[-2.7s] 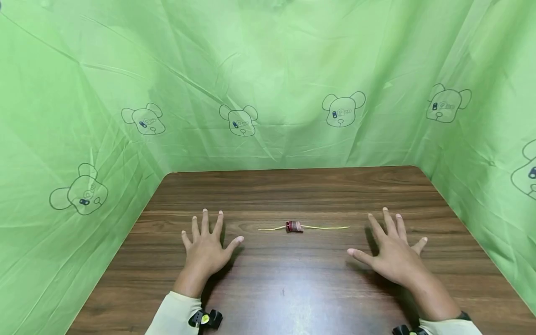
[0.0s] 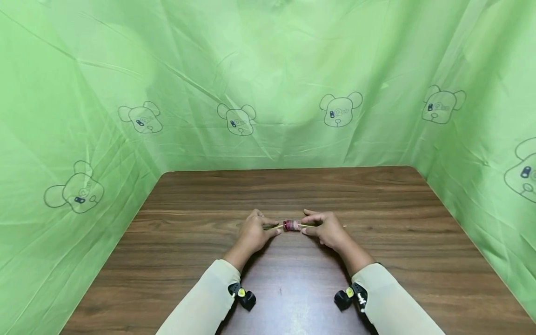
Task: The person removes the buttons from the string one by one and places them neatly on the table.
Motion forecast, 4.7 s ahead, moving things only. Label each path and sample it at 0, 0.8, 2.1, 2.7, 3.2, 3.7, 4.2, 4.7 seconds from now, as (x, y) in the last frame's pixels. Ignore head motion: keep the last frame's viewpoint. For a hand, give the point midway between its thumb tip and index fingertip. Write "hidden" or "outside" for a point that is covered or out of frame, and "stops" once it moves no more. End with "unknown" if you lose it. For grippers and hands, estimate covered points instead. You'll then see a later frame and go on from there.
yellow string with stacked buttons: (291, 225) (290, 226) (296, 222) (299, 222) (302, 222) (305, 221) stops

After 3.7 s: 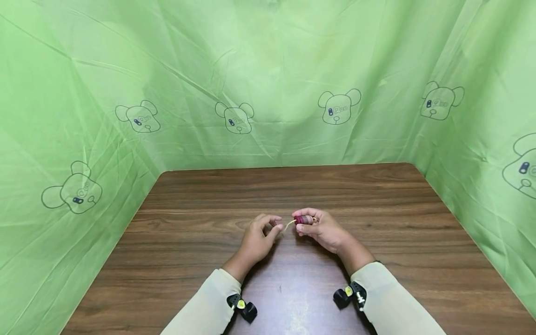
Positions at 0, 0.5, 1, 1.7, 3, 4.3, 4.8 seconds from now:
yellow string with stacked buttons: (304, 220) (305, 220) (306, 223) (311, 226) (306, 235) (311, 234) (312, 234)
dark red button: hidden hidden hidden (299, 227) (293, 235) stops
left hand: (281, 225) (277, 223) (278, 223) (287, 229) (291, 237) stops
right hand: (293, 224) (295, 226) (297, 228) (301, 232) (294, 238) stops

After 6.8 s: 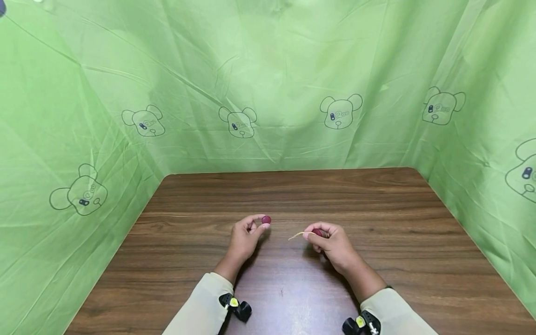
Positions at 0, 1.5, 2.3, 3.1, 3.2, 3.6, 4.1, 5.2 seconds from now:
yellow string with stacked buttons: (318, 233) (319, 231) (320, 232) (322, 227) (323, 226) stops
dark red button: (266, 220) (252, 212) (253, 216) (252, 218) stops
left hand: (267, 223) (252, 214) (252, 218) (252, 220) (252, 221) (252, 222) (252, 222) (252, 218)
right hand: (305, 237) (305, 236) (306, 236) (320, 227) (320, 226) (322, 223) (319, 225) (316, 227)

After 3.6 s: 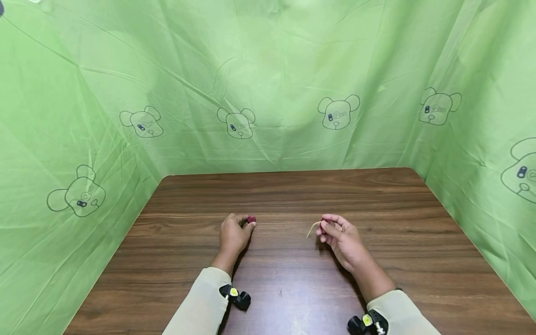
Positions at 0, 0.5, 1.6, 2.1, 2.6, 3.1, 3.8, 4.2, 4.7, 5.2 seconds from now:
yellow string with stacked buttons: (324, 222) (326, 223) (325, 225) (326, 226) (324, 230) (321, 231) (317, 235) (314, 238) stops
dark red button: hidden hidden (316, 224) (315, 225) (312, 227) (310, 229) (304, 234) (301, 237) stops
left hand: (250, 222) (251, 223) (250, 218) (256, 218) (279, 227) (287, 232) (295, 239) (296, 240) (297, 243) (298, 244)
right hand: (320, 223) (318, 225) (315, 227) (314, 229) (313, 231) (310, 233) (304, 239) (302, 242) stops

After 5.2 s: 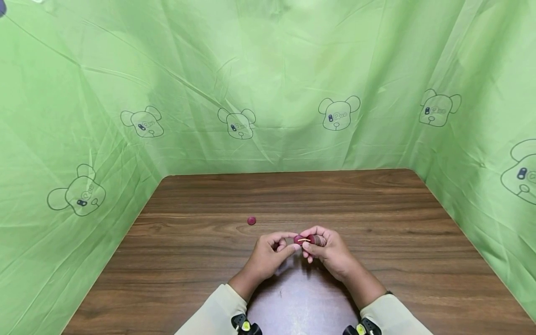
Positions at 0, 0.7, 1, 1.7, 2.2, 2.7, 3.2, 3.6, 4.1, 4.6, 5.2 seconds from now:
yellow string with stacked buttons: (313, 239) (314, 237) (315, 237) (320, 235) (326, 230) (329, 228) (330, 225) stops
dark red button: (298, 239) (296, 238) (295, 238) (295, 238) (295, 237) (291, 234) (290, 234) (289, 232) (285, 227) (278, 221) (273, 218)
left hand: (298, 245) (295, 243) (294, 242) (294, 242) (294, 241) (290, 239) (289, 239) (287, 237) (283, 231) (277, 224) (272, 220)
right hand: (299, 244) (302, 242) (303, 243) (308, 239) (315, 233) (318, 230) (320, 228) stops

